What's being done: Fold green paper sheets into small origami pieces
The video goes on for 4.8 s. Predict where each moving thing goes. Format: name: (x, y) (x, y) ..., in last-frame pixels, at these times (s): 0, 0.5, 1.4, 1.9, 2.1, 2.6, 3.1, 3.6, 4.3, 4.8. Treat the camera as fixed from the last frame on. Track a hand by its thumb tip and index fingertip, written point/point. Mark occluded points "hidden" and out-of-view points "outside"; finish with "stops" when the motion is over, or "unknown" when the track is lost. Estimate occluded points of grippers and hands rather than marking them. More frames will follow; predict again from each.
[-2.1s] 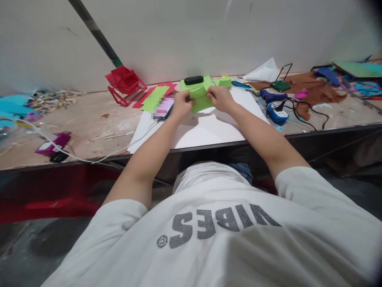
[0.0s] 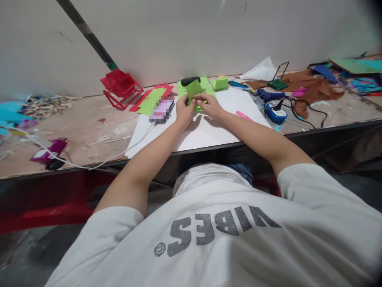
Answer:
folded green origami piece: (193, 92) (197, 101) (198, 103) (198, 100) (198, 102) (200, 104) (199, 108) (201, 107) (199, 103) (195, 101)
left hand: (197, 95)/(193, 98) (195, 99)/(191, 100) (193, 101)/(187, 99) (198, 96)/(189, 96) (197, 97)/(190, 96) (198, 98)/(194, 103) (198, 104)/(195, 104) (198, 106)/(196, 108) (189, 100)/(191, 102) (183, 95)/(186, 98)
right hand: (190, 99)/(192, 101) (193, 98)/(201, 99) (204, 101)/(201, 102) (195, 98)/(198, 93) (196, 98)/(199, 97) (200, 100)/(200, 100) (199, 101)/(199, 102) (196, 103)/(199, 104) (202, 96)/(201, 99) (208, 92)/(203, 95)

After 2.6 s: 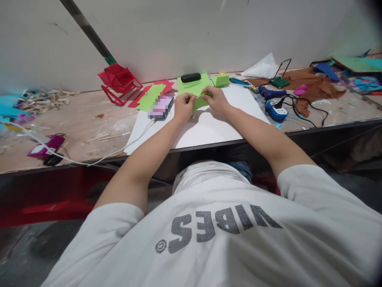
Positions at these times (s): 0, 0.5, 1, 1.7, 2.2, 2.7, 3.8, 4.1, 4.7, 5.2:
folded green origami piece: (200, 101) (200, 105) (201, 104) (200, 100) (196, 97) (201, 125) (211, 125) (210, 127) (205, 124) (201, 124)
left hand: (198, 95)/(194, 99) (198, 100)/(196, 101) (198, 103)/(196, 104) (190, 97)/(191, 99) (184, 91)/(187, 94) (195, 126)/(195, 128) (199, 131)/(199, 130) (198, 130)/(200, 131) (203, 128)/(201, 129) (201, 127)/(197, 127)
right hand: (201, 97)/(200, 97) (199, 98)/(200, 98) (197, 100)/(199, 101) (203, 93)/(202, 95) (209, 89)/(204, 91) (203, 126)/(201, 127) (210, 125)/(214, 119) (210, 128)/(212, 124) (206, 127)/(212, 116) (211, 125)/(205, 122)

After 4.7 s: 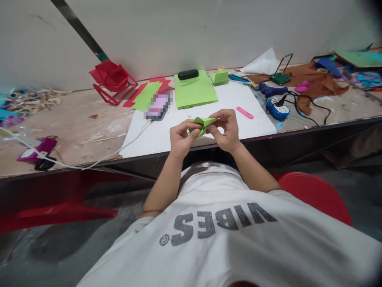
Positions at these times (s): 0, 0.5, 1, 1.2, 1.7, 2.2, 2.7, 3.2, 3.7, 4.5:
folded green origami piece: (204, 124) (200, 125) (196, 125) (196, 125) (197, 128) (194, 129) (196, 134) (192, 136) (203, 133) (203, 133)
left hand: (201, 129)/(200, 129) (200, 127)/(196, 127) (194, 126)/(194, 126) (192, 125)/(193, 127) (198, 131)/(194, 131) (200, 129)/(194, 131) (204, 130)/(201, 129) (203, 132)/(200, 131) (197, 125)/(193, 122) unknown
right hand: (205, 127)/(211, 116) (210, 126)/(204, 122) (206, 126)/(201, 126) (207, 125)/(201, 128) (207, 124)/(204, 127) (204, 127)/(199, 130) (201, 129)/(202, 128) (204, 128)/(206, 130) (202, 133)/(206, 128) (201, 128)/(204, 118)

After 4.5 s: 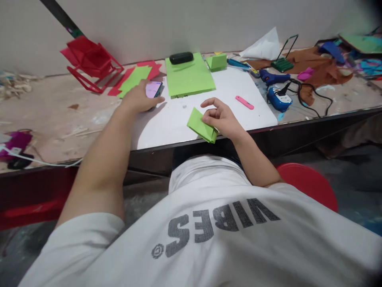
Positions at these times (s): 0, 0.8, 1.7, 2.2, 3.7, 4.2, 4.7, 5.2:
folded green origami piece: (201, 126) (203, 125) (203, 126) (198, 111) (188, 117) stops
right hand: (198, 121)/(202, 109) (200, 118)/(206, 106) (199, 119)/(209, 109) (214, 99)/(208, 104) (198, 119)/(202, 119) (203, 117)/(203, 117) stops

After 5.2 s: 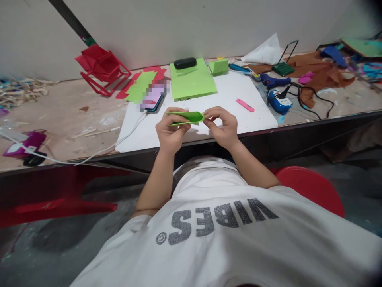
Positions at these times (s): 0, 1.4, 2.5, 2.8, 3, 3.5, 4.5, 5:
folded green origami piece: (188, 118) (190, 118) (195, 118) (196, 118) (197, 116) (195, 119) (193, 106) (194, 108)
left hand: (192, 127)/(185, 123) (191, 124)/(175, 107) (189, 113)/(181, 120) (190, 114)/(183, 121) (188, 120)/(186, 121) (186, 121)/(184, 124) unknown
right hand: (203, 119)/(202, 120) (203, 117)/(203, 114) (204, 110)/(210, 121) (205, 110)/(211, 121) (207, 110)/(209, 116) (204, 115)/(209, 122) (206, 110)/(212, 119) (202, 110)/(209, 120)

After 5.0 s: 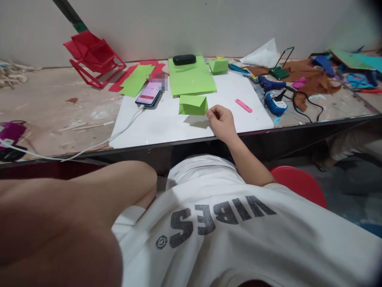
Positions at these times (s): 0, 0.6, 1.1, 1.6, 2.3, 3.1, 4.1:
folded green origami piece: (193, 105) (227, 76) (223, 71) stops
green paper sheet: (192, 77) (192, 77) (192, 77) (193, 77) (194, 78) (193, 86) (204, 121)
right hand: (201, 108)/(208, 118) (238, 78)/(240, 78) (241, 68)/(239, 73) (205, 91)/(202, 88) (204, 94)/(200, 85) (212, 98)/(208, 101) (226, 101)/(229, 111)

